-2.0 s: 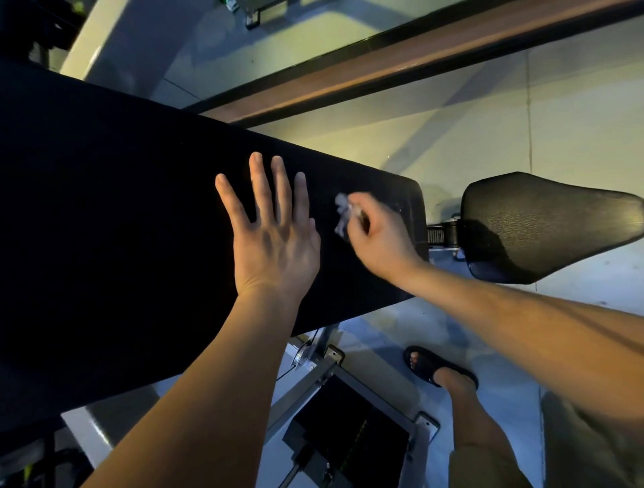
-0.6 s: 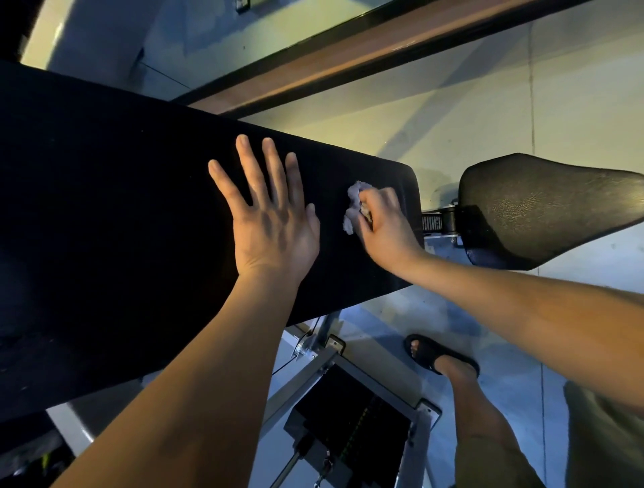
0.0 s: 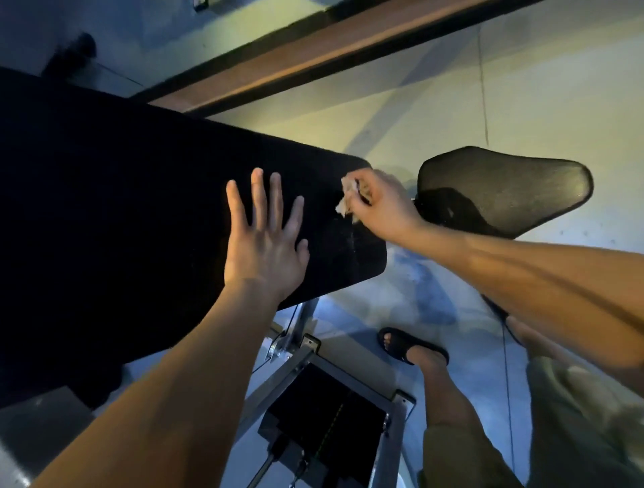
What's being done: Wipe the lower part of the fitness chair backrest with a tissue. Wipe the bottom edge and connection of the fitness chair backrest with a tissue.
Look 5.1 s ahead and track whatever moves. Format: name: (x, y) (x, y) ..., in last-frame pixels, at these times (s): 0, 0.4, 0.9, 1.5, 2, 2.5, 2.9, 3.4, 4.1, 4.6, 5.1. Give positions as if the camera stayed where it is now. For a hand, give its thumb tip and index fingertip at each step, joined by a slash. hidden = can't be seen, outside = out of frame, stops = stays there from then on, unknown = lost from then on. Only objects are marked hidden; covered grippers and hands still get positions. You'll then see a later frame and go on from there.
crumpled white tissue: (348, 197) (334, 248) (332, 256) (349, 279) (353, 273) (357, 286) (391, 264) (391, 244) (398, 236) (390, 232) (384, 220)
left hand: (311, 235)/(301, 186) (313, 234)/(303, 185) (315, 232)/(305, 185) (316, 231)/(306, 184) (319, 232)/(309, 185) (326, 231)/(312, 185) (334, 229)/(315, 185) (337, 229)/(316, 183) stops
right hand: (352, 189)/(350, 178) (337, 249)/(339, 246) (334, 260)/(335, 253) (352, 280)/(351, 270) (354, 271)/(354, 267) (354, 286)/(354, 277) (396, 258)/(392, 262) (392, 241)/(393, 242) (403, 229)/(394, 229) (394, 227)/(383, 227) (391, 213)/(382, 206)

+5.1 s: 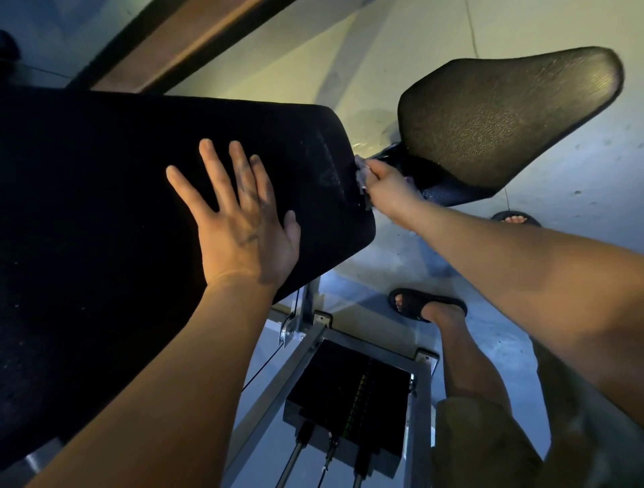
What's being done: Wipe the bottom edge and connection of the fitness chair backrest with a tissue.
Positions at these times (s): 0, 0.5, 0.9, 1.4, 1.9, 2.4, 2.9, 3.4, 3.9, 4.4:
crumpled white tissue: (362, 177) (358, 184) (361, 232) (361, 218) (355, 227) (350, 219) (337, 155) (327, 173) (310, 179) (329, 135)
right hand: (368, 167)/(357, 160) (359, 204)/(351, 187) (357, 223)/(359, 213) (359, 213)/(356, 217) (356, 221)/(359, 215) (357, 220)/(356, 214) (342, 151)/(342, 146) (339, 180)/(333, 173) (325, 185)/(318, 184) (330, 134)/(328, 142)

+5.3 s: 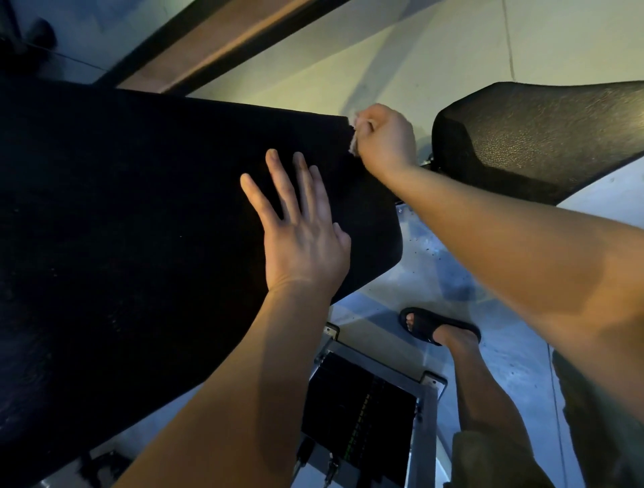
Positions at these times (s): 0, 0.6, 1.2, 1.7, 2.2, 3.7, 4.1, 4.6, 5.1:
crumpled white tissue: (354, 135) (316, 109) (398, 189) (330, 124) (400, 224) (339, 116) (331, 113) hidden hidden
left hand: (344, 217)/(313, 157) (344, 216)/(314, 158) (350, 216)/(317, 158) (353, 216)/(321, 160) (357, 215)/(323, 160) (348, 160)/(319, 107) (348, 163)/(315, 124) (214, 152)/(113, 50) (213, 159)/(117, 80)
right hand: (362, 118)/(351, 122) (324, 103)/(315, 115) (404, 195)/(396, 190) (340, 132)/(337, 133) (404, 216)/(402, 222) (350, 111)/(331, 124) (347, 106)/(323, 119) (306, 103)/(285, 122) (256, 88)/(235, 113)

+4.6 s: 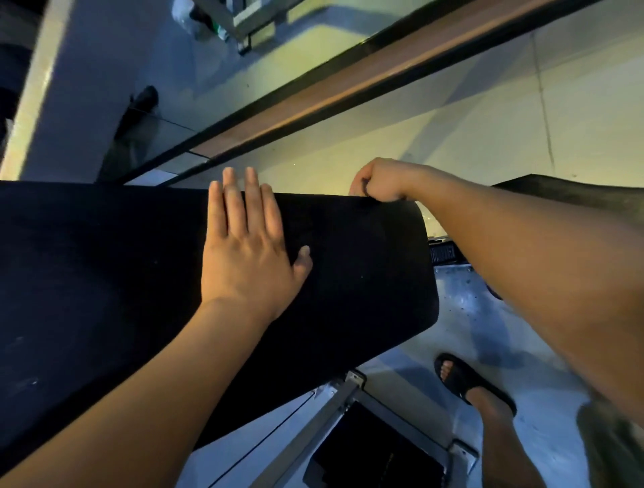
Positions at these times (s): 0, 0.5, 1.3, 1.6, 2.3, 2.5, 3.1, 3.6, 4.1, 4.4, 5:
crumpled white tissue: hidden hidden (280, 191) (194, 179) (295, 186) (196, 181) (317, 191) (293, 183) (331, 189) (323, 191) (318, 196)
left hand: (311, 239)/(260, 175) (309, 242)/(256, 188) (132, 196)/(76, 196) (121, 186)/(82, 211) (124, 179)/(86, 202) (128, 179)/(91, 199) (134, 178)/(101, 200) (222, 182)/(194, 183) (240, 190)/(208, 207) (294, 177)/(267, 197) (290, 175)/(274, 205)
right hand: (369, 192)/(350, 204) (335, 183)/(316, 197) (279, 182)/(296, 208) (182, 183)/(217, 195) (303, 188)/(306, 198) (211, 190)/(209, 183) (303, 202)/(311, 214) (296, 182)/(294, 198) (336, 187)/(334, 195) (325, 187)/(324, 195) (332, 188)/(323, 201)

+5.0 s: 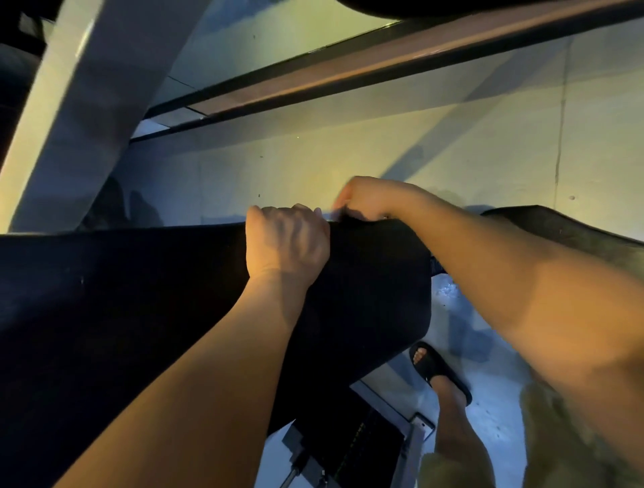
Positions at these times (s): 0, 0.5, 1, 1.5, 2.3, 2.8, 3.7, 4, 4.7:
crumpled white tissue: (335, 214) (350, 210) (381, 213) (341, 214) (438, 267) (454, 261) (438, 244) (437, 264) (439, 258)
left hand: (317, 208)/(297, 236) (315, 207)/(297, 237) (314, 204)/(296, 237) (307, 210)/(299, 240) (312, 207)/(305, 234) (411, 221)/(380, 220) (408, 210)/(385, 235) stops
right hand: (351, 211)/(339, 219) (350, 213)/(342, 218) (389, 213)/(377, 221) (344, 214)/(335, 226) (433, 252)/(440, 266) (457, 252)/(451, 268) (441, 247)/(439, 244) (437, 262)/(429, 276) (440, 257)/(439, 269)

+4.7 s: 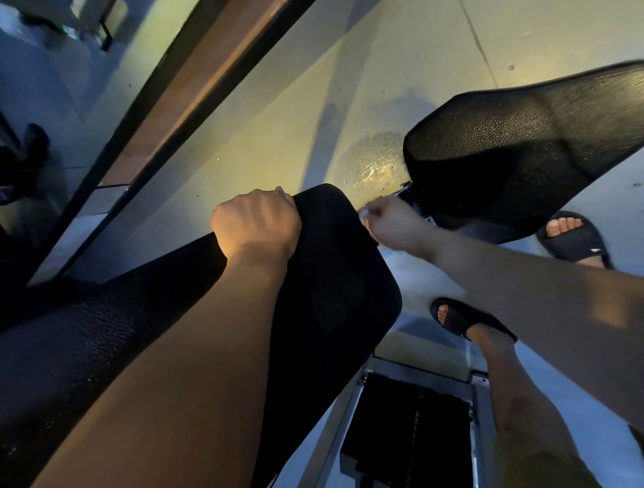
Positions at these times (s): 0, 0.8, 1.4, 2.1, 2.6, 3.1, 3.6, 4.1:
crumpled white tissue: (364, 218) (338, 182) (401, 278) (389, 254) (402, 294) (447, 210) (448, 201) (443, 225)
left hand: (276, 184)/(271, 225) (275, 186)/(272, 226) (272, 194)/(269, 214) (354, 238)/(329, 194) (358, 234)/(332, 191) stops
right hand: (367, 216)/(368, 231) (340, 182)/(327, 188) (404, 273)/(405, 283) (391, 255)/(394, 263) (396, 290)/(395, 288) (460, 225)/(448, 215) (467, 222)/(455, 206) (469, 223)/(454, 212)

